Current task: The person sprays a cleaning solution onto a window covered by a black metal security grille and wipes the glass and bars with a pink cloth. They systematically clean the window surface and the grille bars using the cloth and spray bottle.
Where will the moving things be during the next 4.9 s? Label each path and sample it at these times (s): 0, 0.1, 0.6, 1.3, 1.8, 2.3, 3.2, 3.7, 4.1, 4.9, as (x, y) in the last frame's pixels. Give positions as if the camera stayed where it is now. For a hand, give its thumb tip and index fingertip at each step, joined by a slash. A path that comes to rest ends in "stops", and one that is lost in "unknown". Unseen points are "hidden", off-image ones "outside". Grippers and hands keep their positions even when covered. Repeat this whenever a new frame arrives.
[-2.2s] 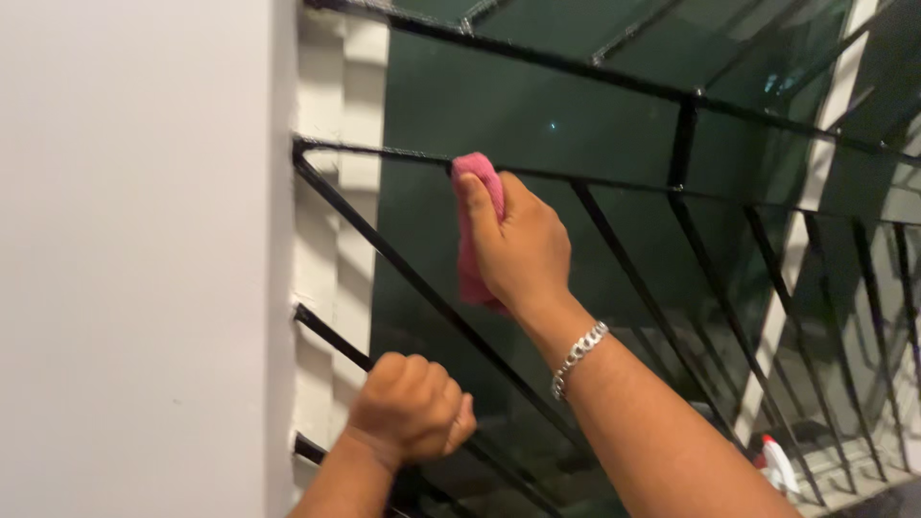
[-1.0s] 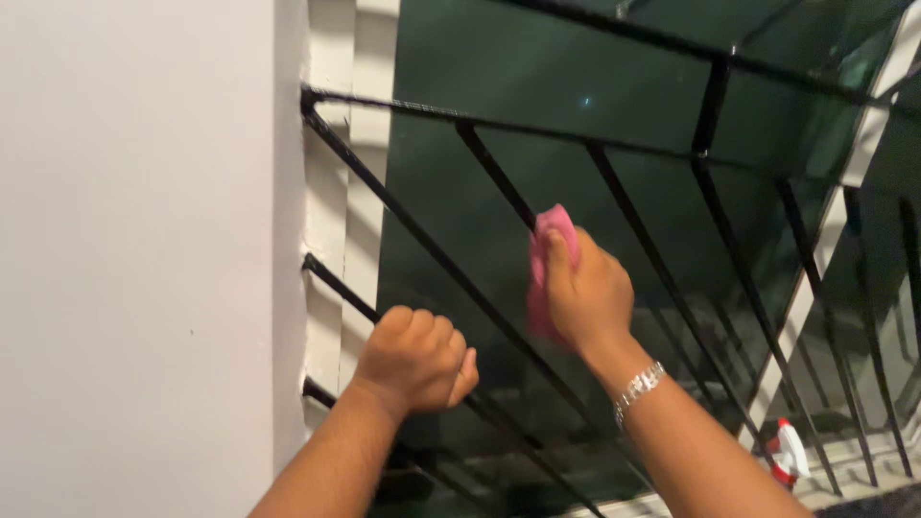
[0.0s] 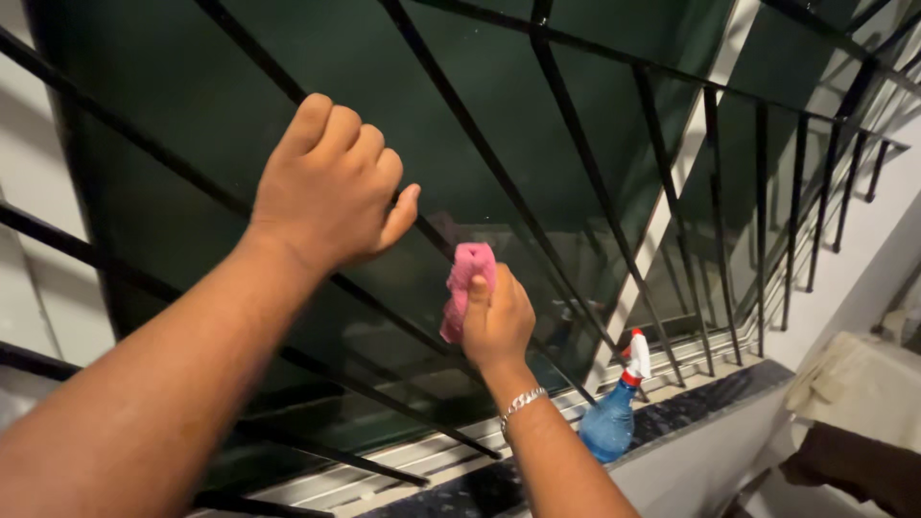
pink cloth: (465, 288) (484, 310) (536, 370) (522, 369) (553, 385) (583, 384) (596, 406) (604, 429) (629, 454) outside
blue spray bottle with white and red trigger: (614, 410) (614, 410) (614, 410) (614, 410) (614, 410) (614, 410) (729, 421) (762, 425) (817, 503) outside
left hand: (413, 190)/(363, 175) (437, 212)/(386, 201) (483, 280)/(453, 289) (492, 291)/(466, 301) (504, 291)/(480, 296) (601, 408)/(565, 356) (609, 406)/(584, 394) (622, 400)/(585, 384) (648, 421)/(610, 397) (686, 473)/(638, 450)
right hand: (476, 276)/(478, 280) (495, 299)/(495, 297) (541, 365)/(542, 346) (533, 371)/(535, 349) (567, 399)/(569, 364) (580, 409)/(579, 387) (653, 366)/(655, 345) (670, 375)/(660, 342) (687, 422)/(674, 400) (716, 514)/(708, 504)

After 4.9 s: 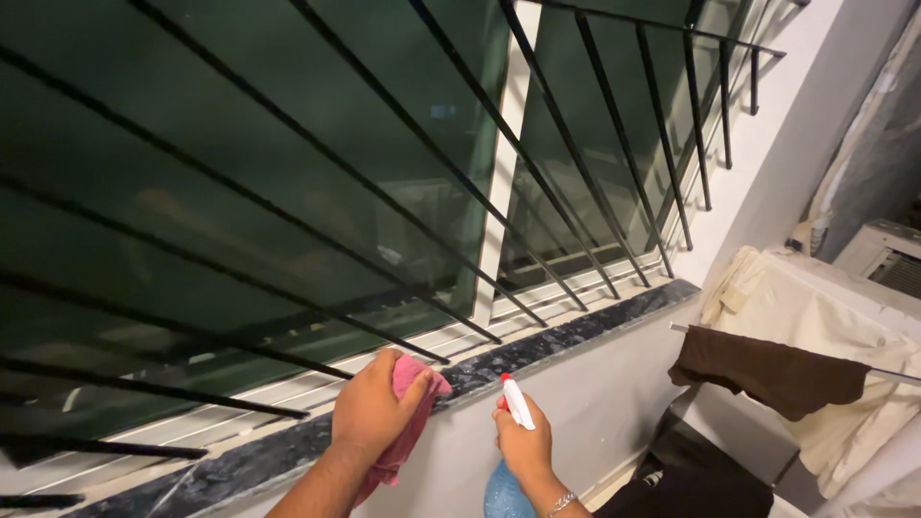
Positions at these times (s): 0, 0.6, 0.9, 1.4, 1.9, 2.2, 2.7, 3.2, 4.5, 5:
pink cloth: (406, 424) (405, 433) (400, 433) (397, 429) (367, 373) (333, 329) (345, 262) (342, 232) (267, 237) (210, 253)
blue spray bottle with white and red trigger: (509, 472) (504, 466) (505, 463) (511, 443) (497, 414) (487, 380) (513, 282) (520, 235) (368, 237) (315, 260)
left hand: (427, 376)/(403, 365) (423, 384)/(396, 377) (416, 385)/(390, 377) (412, 378)/(389, 370) (383, 320)/(357, 309) (348, 276)/(319, 268) (364, 203)/(334, 190) (360, 174)/(331, 157) (286, 175)/(248, 155) (228, 189)/(187, 169)
right hand: (499, 412)/(497, 406) (494, 409)/(486, 396) (498, 409)/(490, 391) (517, 388)/(509, 367) (504, 350)/(494, 328) (492, 315)/(484, 292) (513, 200)/(508, 183) (533, 146)/(528, 132) (359, 140)/(351, 113) (297, 153)/(283, 126)

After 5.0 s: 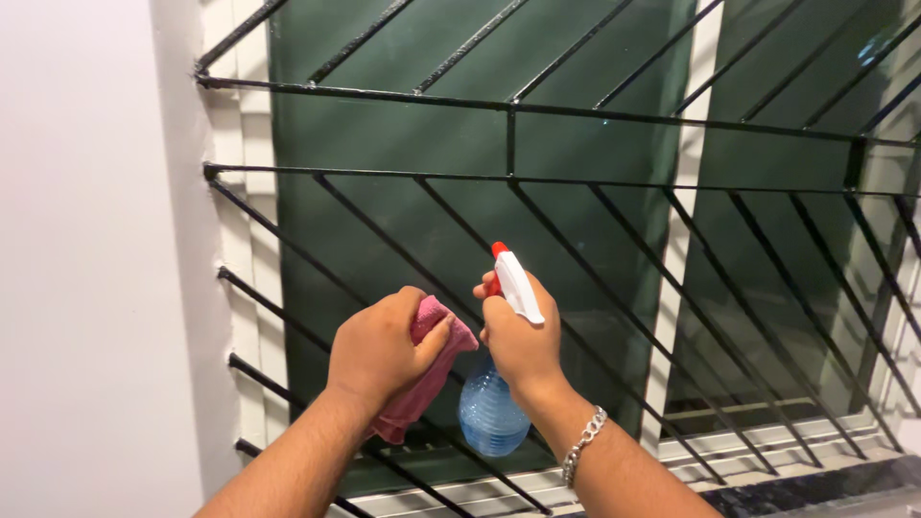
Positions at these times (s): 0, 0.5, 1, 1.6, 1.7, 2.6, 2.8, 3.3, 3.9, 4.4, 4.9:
pink cloth: (429, 368) (397, 399) (395, 470) (425, 511) (440, 517) outside outside outside outside outside outside
blue spray bottle with white and red trigger: (495, 381) (464, 411) (463, 493) outside outside outside outside outside outside outside outside
left hand: (447, 324)/(424, 309) (419, 351)/(392, 343) (428, 418)/(391, 414) (449, 458)/(423, 446) (463, 461)/(435, 446) outside outside outside outside outside outside
right hand: (494, 300)/(486, 282) (457, 332)/(444, 314) (451, 406)/(439, 390) (510, 452)/(500, 427) (525, 458)/(516, 433) outside outside outside outside outside outside

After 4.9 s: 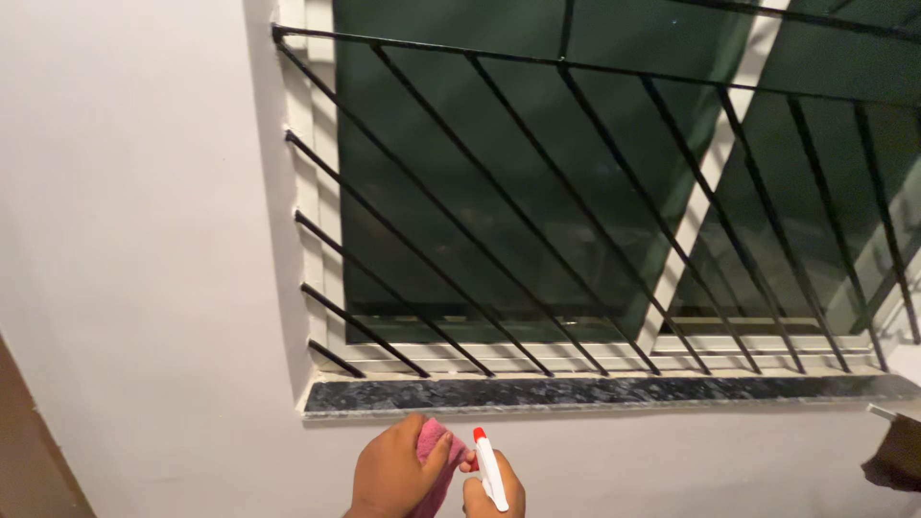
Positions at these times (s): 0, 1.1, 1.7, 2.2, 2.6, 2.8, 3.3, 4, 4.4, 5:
pink cloth: (439, 469) (567, 448) (604, 434) (596, 395) (611, 369) (623, 363) (656, 341) (695, 315) (690, 279) (716, 222)
blue spray bottle with white and red trigger: (488, 485) (610, 475) (644, 471) (632, 442) (667, 426) (673, 416) (704, 392) (722, 350) (715, 299) (760, 249)
left hand: (446, 438)/(425, 435) (580, 417)/(557, 414) (611, 404)/(589, 400) (603, 369)/(585, 366) (618, 347)/(602, 344) (629, 342)/(612, 339) (662, 326)/(647, 321) (702, 298)/(684, 295) (718, 252)/(696, 248) (750, 184)/(721, 182)
right hand: (476, 484)/(468, 462) (602, 468)/(592, 445) (631, 461)/(624, 437) (623, 439)/(620, 414) (648, 407)/(649, 404) (659, 403)/(662, 391) (693, 384)/(690, 370) (725, 330)/(722, 318) (733, 255)/(729, 248) (789, 170)/(782, 171)

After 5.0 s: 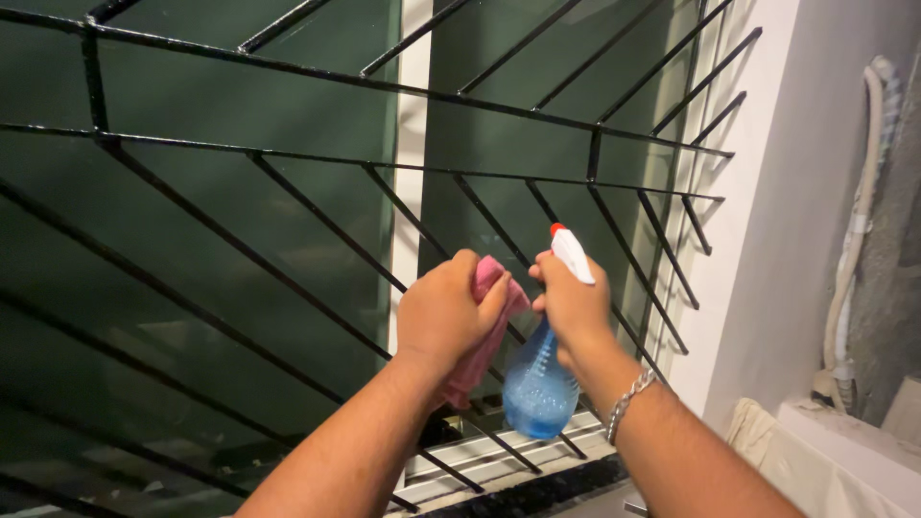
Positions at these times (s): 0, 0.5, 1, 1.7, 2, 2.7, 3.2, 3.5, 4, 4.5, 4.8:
pink cloth: (484, 338) (529, 337) (571, 360) (590, 387) (585, 432) (563, 480) (563, 496) (555, 502) (528, 470) outside outside
blue spray bottle with white and red trigger: (544, 363) (577, 371) (622, 381) (635, 409) (624, 474) outside outside outside outside outside outside
left hand: (509, 281)/(477, 282) (551, 280)/(518, 281) (593, 304)/(562, 305) (612, 335)/(580, 332) (607, 374)/(577, 373) (576, 419)/(550, 423) (575, 440)/(552, 442) (568, 450)/(544, 454) (544, 412)/(520, 419) (547, 461)/(521, 466) (576, 490)/(548, 499)
right hand: (547, 259)/(540, 260) (583, 267)/(577, 269) (627, 281)/(621, 286) (643, 306)/(637, 308) (627, 367)/(618, 376) (630, 429)/(622, 431) (610, 453)/(602, 455) (592, 459)/(585, 453) (562, 412)/(556, 420) (569, 475)/(564, 482) (597, 507)/outside

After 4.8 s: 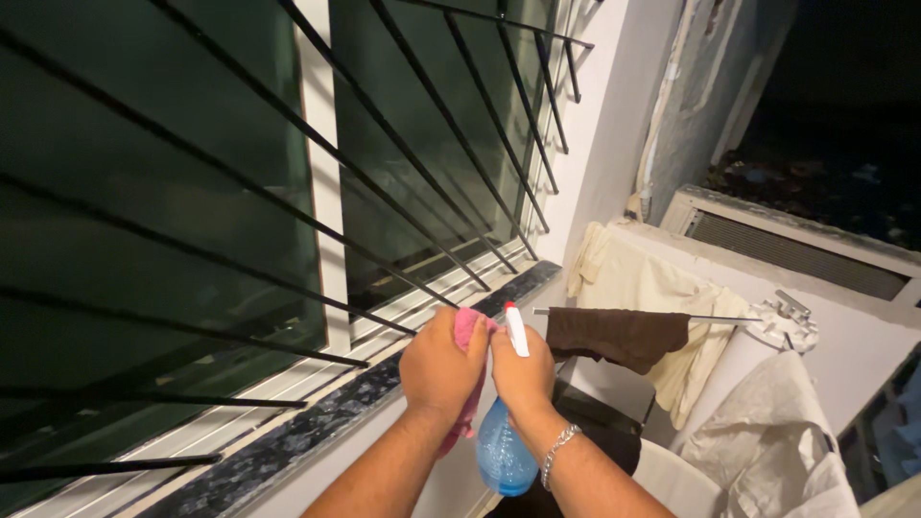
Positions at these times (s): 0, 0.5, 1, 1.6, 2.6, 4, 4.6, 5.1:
pink cloth: (471, 374) (487, 343) (458, 330) (434, 322) (387, 339) (374, 318) (355, 227) (353, 118)
blue spray bottle with white and red trigger: (508, 426) (524, 397) (490, 389) (470, 369) (437, 340) (426, 317) stops
left hand: (484, 321)/(460, 332) (499, 304)/(479, 309) (468, 292)/(448, 296) (442, 286)/(423, 295) (387, 295)/(368, 302) (375, 282)/(368, 289) (349, 236)/(350, 225) (296, 141)/(268, 123)
right hand: (499, 332)/(496, 342) (517, 313)/(513, 322) (480, 313)/(473, 318) (461, 310)/(457, 306) (425, 297)/(441, 274) (372, 351)/(391, 290) (331, 284)/(367, 227) (358, 137)/(374, 90)

